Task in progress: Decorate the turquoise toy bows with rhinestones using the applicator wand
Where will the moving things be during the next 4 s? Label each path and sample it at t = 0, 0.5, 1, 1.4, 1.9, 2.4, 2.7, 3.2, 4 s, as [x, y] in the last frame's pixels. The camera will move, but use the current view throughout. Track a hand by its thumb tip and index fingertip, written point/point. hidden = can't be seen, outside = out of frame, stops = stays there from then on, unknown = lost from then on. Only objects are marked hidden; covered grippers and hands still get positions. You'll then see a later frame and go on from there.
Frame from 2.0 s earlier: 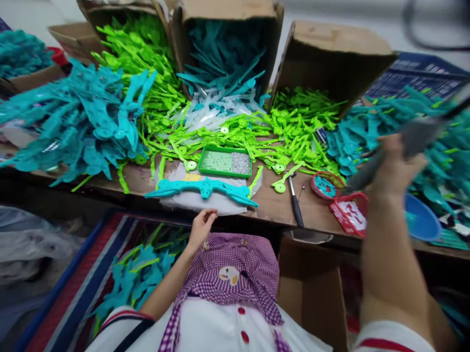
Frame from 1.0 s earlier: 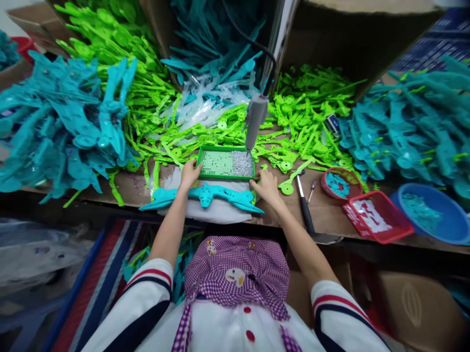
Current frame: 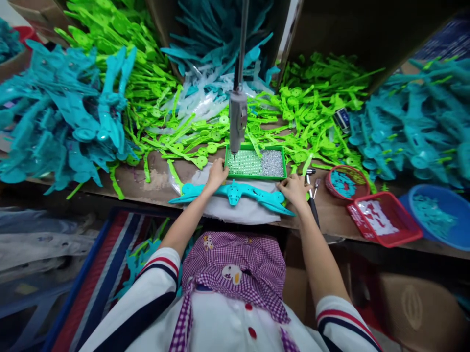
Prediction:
small black-handled hammer: [312, 203] [312, 203] [324, 191] [324, 189] [336, 204] stops
lime green plastic bow arm: [305, 168] [306, 166] [305, 187] [318, 184] [322, 197] stops
left hand: [225, 166]/[226, 163] [230, 198]/[228, 186] [222, 194]/[228, 184] [222, 195]/[226, 186] [221, 196]/[225, 186] [250, 196]/[252, 194] [247, 198]/[250, 192] [188, 206]/[182, 196] [183, 196]/[179, 199]
right hand: [276, 182]/[280, 188] [304, 174]/[302, 172] [330, 206]/[327, 197] [313, 200]/[308, 195] [254, 199]/[249, 189] [257, 200]/[250, 192] [256, 202]/[251, 193] [246, 190]/[245, 174] [210, 204]/[202, 191]

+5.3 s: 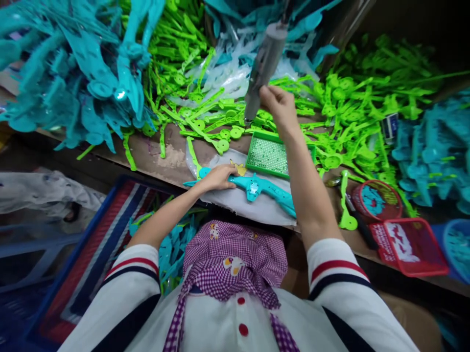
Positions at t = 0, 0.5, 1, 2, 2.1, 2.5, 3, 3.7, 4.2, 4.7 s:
grey corded applicator wand (electric screwdriver): hidden [289, 116] [290, 132] [290, 146] [296, 146] [292, 145] [292, 143] [278, 144] [274, 154] [326, 150]
left hand: [234, 185]/[238, 177] [235, 184]/[239, 177] [235, 184]/[239, 178] [235, 184]/[238, 179] [235, 184]/[238, 179] [235, 184]/[238, 179] [235, 184]/[238, 178] [240, 182]/[240, 181] [239, 183]/[240, 181] [240, 176]/[240, 175]

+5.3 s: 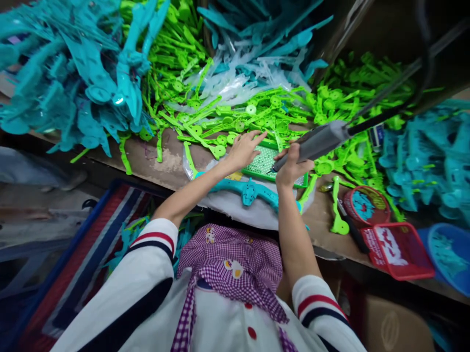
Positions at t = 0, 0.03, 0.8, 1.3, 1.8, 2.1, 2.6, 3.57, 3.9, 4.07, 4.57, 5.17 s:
grey corded applicator wand (electric screwdriver): [314, 145] [311, 146] [282, 139] [303, 136] [279, 153] [262, 160] [303, 136] [325, 138] [300, 179] [291, 181] [283, 189] [312, 141]
left hand: [257, 157]/[263, 145] [255, 160]/[261, 148] [236, 194]/[240, 186] [234, 191]/[240, 186] [234, 191]/[241, 187] [234, 192]/[240, 186] [239, 194]/[241, 184] stops
right hand: [296, 145]/[288, 147] [293, 144]/[286, 146] [270, 140]/[263, 144] [287, 140]/[274, 138] [263, 157]/[256, 158] [245, 164]/[245, 171] [285, 141]/[273, 142] [307, 143]/[293, 138] [276, 189]/[264, 179] [272, 187]/[263, 179] [265, 192]/[259, 183] [297, 140]/[285, 144]

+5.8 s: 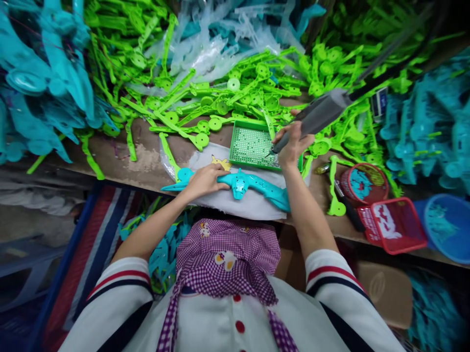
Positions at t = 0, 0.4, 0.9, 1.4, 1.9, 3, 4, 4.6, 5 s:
grey corded applicator wand (electric screwdriver): [314, 117] [322, 154] [289, 153] [331, 121] [301, 122] [319, 149] [331, 162] [316, 168] [272, 179]
turquoise toy bow: [239, 184] [239, 185] [239, 184] [239, 183] [239, 183] [239, 185] [239, 186] [233, 190] [229, 193]
left hand: [228, 186]/[231, 174] [229, 187]/[231, 174] [229, 187]/[231, 175] [229, 186]/[230, 173] [229, 186]/[231, 174] [228, 186]/[231, 173] [228, 187]/[231, 175] [169, 167]/[162, 164] [179, 171]/[169, 169]
right hand: [300, 120]/[287, 119] [295, 165]/[282, 157] [266, 164]/[263, 164] [306, 128]/[287, 127] [285, 127]/[270, 129] [293, 158]/[279, 154] [306, 171]/[292, 160] [290, 169]/[279, 168] [246, 184]/[244, 172]

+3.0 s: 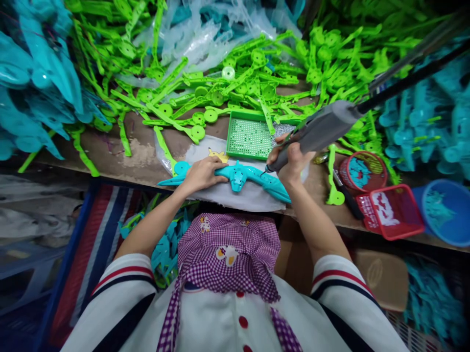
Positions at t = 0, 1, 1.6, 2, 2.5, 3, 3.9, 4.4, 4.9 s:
grey corded applicator wand (electric screwdriver): [317, 133] [330, 146] [315, 152] [269, 166] [315, 162] [275, 98] [283, 96] [174, 126] [164, 137]
turquoise toy bow: [237, 176] [237, 177] [231, 180] [227, 183] [226, 187] [228, 184] [229, 183] [221, 186] [219, 186]
left hand: [226, 179]/[229, 166] [226, 180]/[229, 167] [165, 161]/[158, 158] [176, 165]/[165, 163] [181, 172]/[164, 160] [181, 174]/[175, 162] stops
right hand: [291, 144]/[277, 142] [305, 156]/[290, 147] [288, 155]/[276, 155] [243, 172]/[241, 162] [280, 162]/[267, 153] [255, 102]/[249, 108] [268, 99]/[256, 92] [145, 144]/[156, 148] [139, 150]/[155, 154]

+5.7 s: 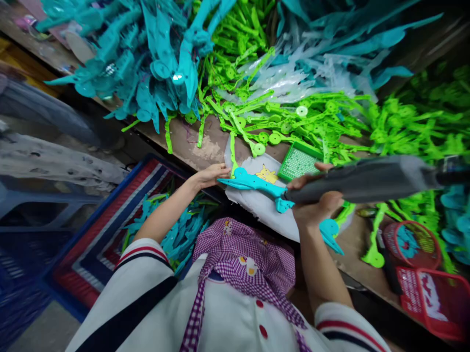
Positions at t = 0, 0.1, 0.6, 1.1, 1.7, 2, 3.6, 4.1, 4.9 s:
grey corded applicator wand (electric screwdriver): [360, 182] [357, 190] [363, 146] [336, 142] [335, 143] [375, 156] hidden [340, 139] [342, 143]
left hand: [236, 173]/[234, 171] [235, 176]/[236, 169] [219, 182]/[217, 180] [222, 178]/[219, 176] stops
right hand: [328, 190]/[309, 166] [331, 185]/[316, 173] [353, 151]/[332, 149] [332, 141]/[312, 141] [332, 141]/[312, 141] [362, 157]/[320, 144] unknown

